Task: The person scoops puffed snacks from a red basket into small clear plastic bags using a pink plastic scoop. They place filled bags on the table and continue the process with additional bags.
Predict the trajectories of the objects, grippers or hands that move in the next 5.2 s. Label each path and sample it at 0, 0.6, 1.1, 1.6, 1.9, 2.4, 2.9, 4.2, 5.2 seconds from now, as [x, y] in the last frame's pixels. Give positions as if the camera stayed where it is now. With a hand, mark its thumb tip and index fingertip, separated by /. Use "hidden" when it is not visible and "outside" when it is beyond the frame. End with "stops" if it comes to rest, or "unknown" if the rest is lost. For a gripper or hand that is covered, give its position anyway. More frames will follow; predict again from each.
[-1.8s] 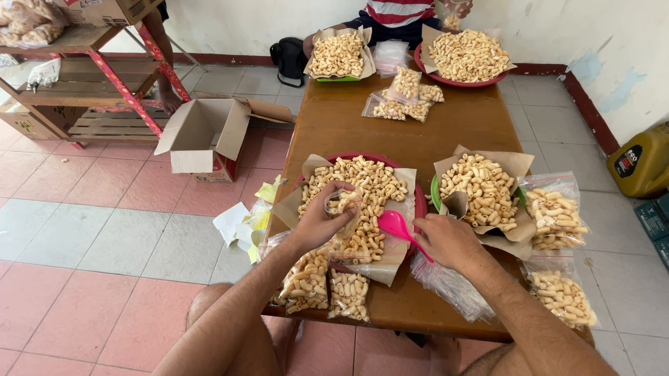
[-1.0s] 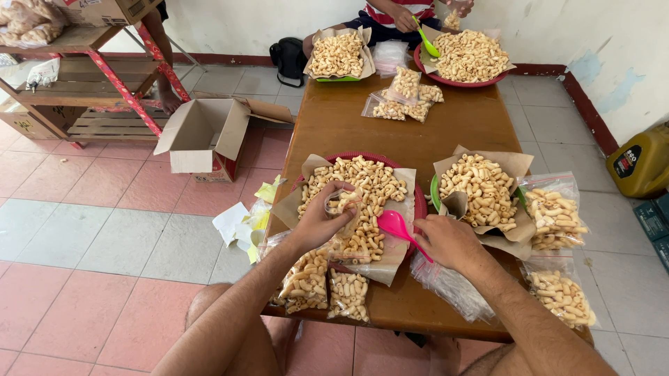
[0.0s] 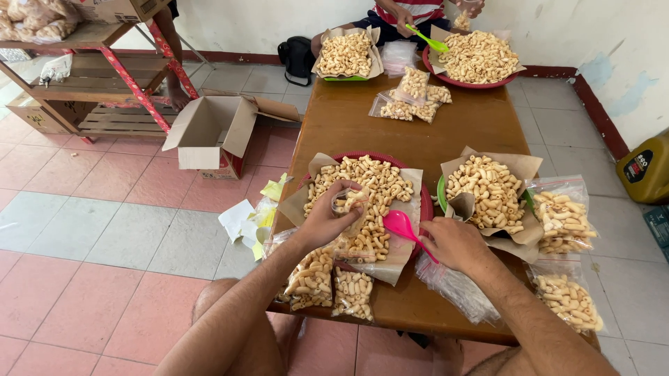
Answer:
clear zip bag full of snacks: [352, 223] [352, 224] [353, 225] [353, 225] [352, 225] [352, 225] [354, 222] [381, 208] [383, 217]
left hand: [363, 212]/[361, 189] [362, 212]/[361, 190] [362, 212]/[361, 189] [362, 212]/[362, 189] [361, 211]/[360, 188] [362, 212]/[361, 189] [368, 218]/[366, 191] [388, 214]/[375, 181] [385, 213]/[381, 201]
right hand: [421, 240]/[425, 236] [420, 241]/[423, 236] [420, 240]/[424, 236] [421, 240]/[424, 235] [421, 240]/[423, 236] [421, 239]/[422, 234] [411, 246]/[403, 214] [382, 229]/[382, 215] [395, 204]/[392, 212]

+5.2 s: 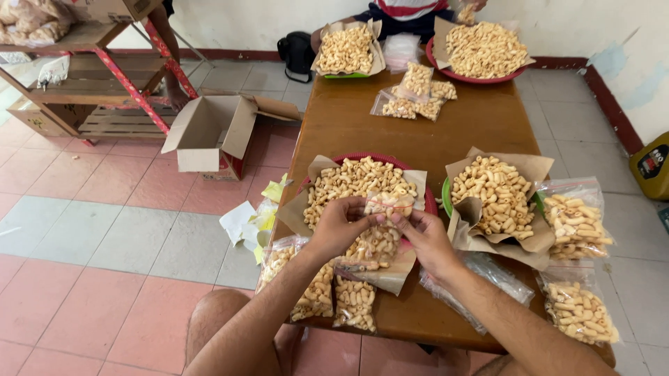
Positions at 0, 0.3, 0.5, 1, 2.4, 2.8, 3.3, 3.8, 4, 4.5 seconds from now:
clear zip bag full of snacks: [383, 225] [382, 229] [380, 241] [376, 239] [375, 239] [375, 243] [374, 234] [370, 238] [365, 238] [357, 267]
left hand: [385, 221]/[380, 207] [386, 223]/[382, 214] [381, 212]/[377, 216] [368, 208]/[370, 219] [375, 216]/[375, 216] [384, 223]/[381, 222] [370, 204]/[370, 202] [366, 207]/[366, 205] [359, 207]/[360, 205] [311, 202]/[301, 190]
right hand: [395, 211]/[392, 219] [386, 215]/[384, 220] [394, 214]/[385, 223] [395, 215]/[382, 225] [387, 222]/[389, 208] [386, 223]/[386, 222] [399, 213]/[405, 214] [403, 220]/[423, 227] [398, 231]/[405, 215] [362, 271]/[378, 244]

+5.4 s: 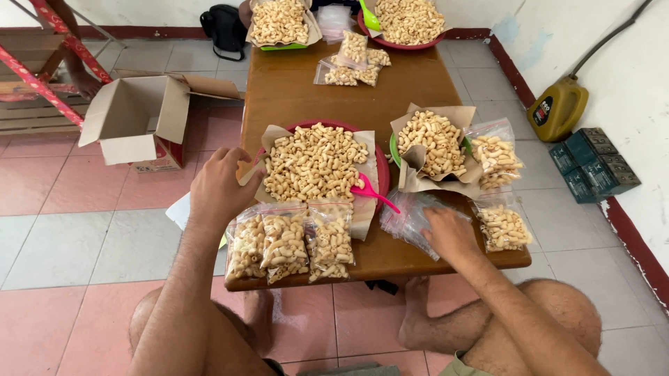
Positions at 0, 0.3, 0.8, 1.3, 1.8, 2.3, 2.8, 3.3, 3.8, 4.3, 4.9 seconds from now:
small clear zip bag: hidden hidden hidden hidden hidden hidden hidden hidden hidden [423, 218] [412, 177]
left hand: [262, 175]/[247, 165] [271, 176]/[257, 166] [280, 177]/[265, 167] [280, 178]/[267, 167] [285, 181]/[271, 171] [281, 185]/[266, 173] [279, 185]/[263, 175] [279, 186]/[263, 175] [280, 186]/[263, 176] [281, 188]/[266, 174] [322, 191]/[314, 169]
right hand: [423, 232]/[421, 216] [421, 234]/[418, 231] [410, 219]/[409, 216] [413, 215]/[413, 216] [400, 222]/[402, 209] [408, 211]/[404, 201] [413, 208]/[418, 200] [401, 217]/[394, 202] [402, 211]/[407, 206] [430, 207]/[417, 209] [429, 182]/[419, 170]

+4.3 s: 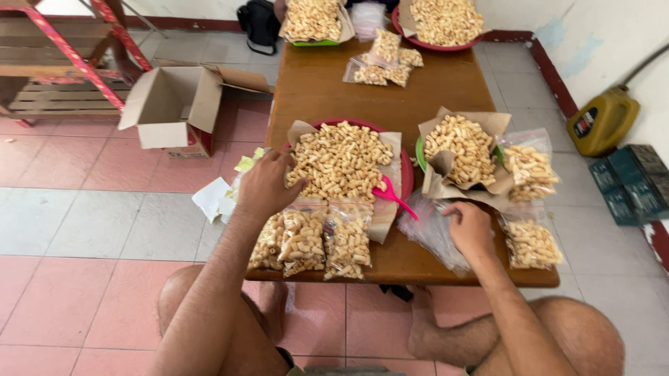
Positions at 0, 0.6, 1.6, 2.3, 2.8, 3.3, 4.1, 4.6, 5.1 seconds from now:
small clear zip bag: [447, 228] [440, 185] [370, 181] [347, 201] [353, 182] [371, 180] [373, 178] [367, 175] [352, 197]
left hand: [307, 184]/[293, 169] [347, 191]/[340, 169] [368, 183]/[365, 178] [359, 225]/[367, 189] [346, 201]/[353, 152] [352, 190]/[350, 184] [344, 184]/[343, 186] [342, 185]/[334, 184] [369, 231]/[374, 164]
right hand: [456, 217]/[442, 218] [458, 192]/[449, 178] [382, 180]/[379, 179] [368, 221]/[364, 216] [384, 197]/[384, 196] [395, 184]/[397, 185] [398, 176]/[399, 177] [401, 177]/[400, 177] [371, 219]/[375, 215]

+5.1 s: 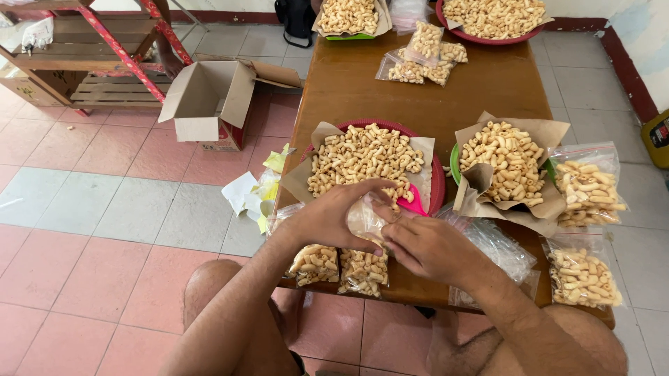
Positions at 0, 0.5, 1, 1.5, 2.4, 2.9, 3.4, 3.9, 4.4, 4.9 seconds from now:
pink plastic scoop: [413, 202] [412, 202] [413, 199] [420, 197] [409, 181] [368, 168] [429, 198] [410, 198] [392, 174] [405, 154]
small clear zip bag: [368, 217] [346, 200] [325, 193] [329, 192] [337, 190] [346, 183] [338, 172] [341, 181] [352, 188] [355, 183]
left hand: [383, 259]/[395, 182] [351, 220]/[357, 183] [327, 210]/[329, 174] [330, 206]/[333, 173] [344, 207]/[336, 170] [369, 192]/[347, 162] [360, 177]/[341, 152] [361, 190]/[344, 161] [364, 202]/[349, 173] [370, 195]/[357, 169]
right hand: [387, 243]/[392, 239] [420, 209]/[414, 196] [435, 230]/[428, 212] [447, 221]/[439, 207] [448, 204]/[433, 191] [419, 212]/[402, 185] [452, 217]/[446, 208] [442, 220]/[430, 209] [444, 208]/[423, 190] [451, 195]/[435, 170]

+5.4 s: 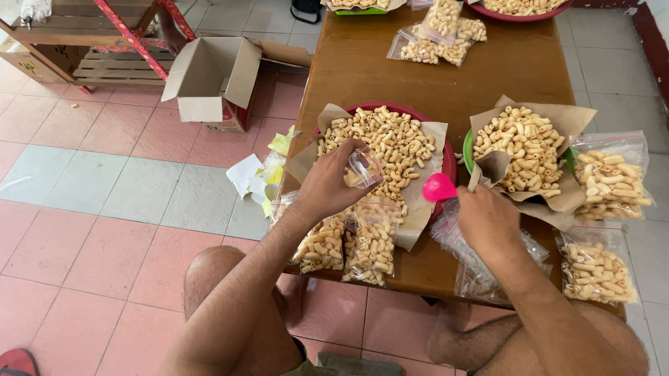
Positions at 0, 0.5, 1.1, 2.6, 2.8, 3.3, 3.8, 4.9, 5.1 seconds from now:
pink plastic scoop: [440, 189] [425, 177] [401, 152] [412, 181] [413, 171] [398, 155] [392, 149] [420, 167] [423, 151]
small clear zip bag: [363, 169] [359, 172] [366, 173] [351, 158] [353, 159] [366, 171] [364, 166] [342, 152] [353, 158]
left hand: [379, 183]/[365, 153] [372, 185]/[359, 154] [384, 186]/[368, 153] [373, 166]/[357, 136] [375, 173]/[358, 141] [382, 187]/[366, 151] [383, 179]/[365, 145] [365, 166]/[348, 139] [372, 175]/[355, 146]
right hand: [463, 207]/[458, 201] [456, 199]/[443, 187] [449, 197]/[433, 169] [440, 202]/[429, 189] [449, 198]/[434, 184] [451, 192]/[429, 171] [442, 192]/[425, 168] [452, 193]/[440, 181] [463, 186]/[444, 165]

